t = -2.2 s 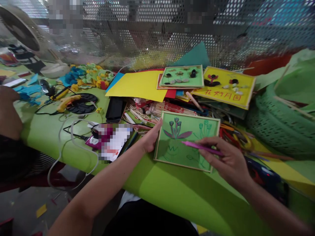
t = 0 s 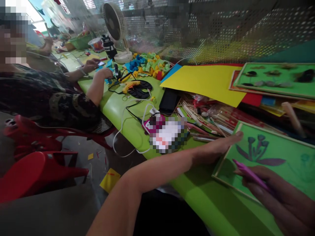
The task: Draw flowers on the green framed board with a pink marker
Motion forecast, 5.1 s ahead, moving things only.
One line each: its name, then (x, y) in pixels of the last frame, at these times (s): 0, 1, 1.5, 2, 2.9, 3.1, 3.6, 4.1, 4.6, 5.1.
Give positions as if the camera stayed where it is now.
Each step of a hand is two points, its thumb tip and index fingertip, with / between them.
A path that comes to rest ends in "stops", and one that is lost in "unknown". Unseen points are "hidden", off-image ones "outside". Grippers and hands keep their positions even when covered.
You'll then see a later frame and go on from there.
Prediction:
pink marker: (253, 176) (269, 183) (263, 181) (262, 181) (261, 179) (261, 180) (263, 180) (263, 181) (264, 181) (260, 182)
green framed board with flower drawings: (273, 168) (268, 162) stops
left hand: (239, 133)/(262, 149) (235, 128)/(254, 140) (235, 127)/(251, 138) (238, 127)/(268, 144) (235, 127)/(256, 140) (236, 128)/(260, 141) (236, 127)/(260, 142) (234, 127)/(256, 139) (234, 128)/(256, 142) (235, 128)/(260, 142)
right hand: (247, 181)/(236, 169) (269, 186)/(260, 176) (266, 184)/(256, 174) (264, 184)/(254, 174) (264, 183)/(253, 173) (264, 184)/(253, 173) (264, 184)/(254, 174) (266, 184)/(256, 174) (265, 183)/(256, 174) (263, 184)/(254, 175)

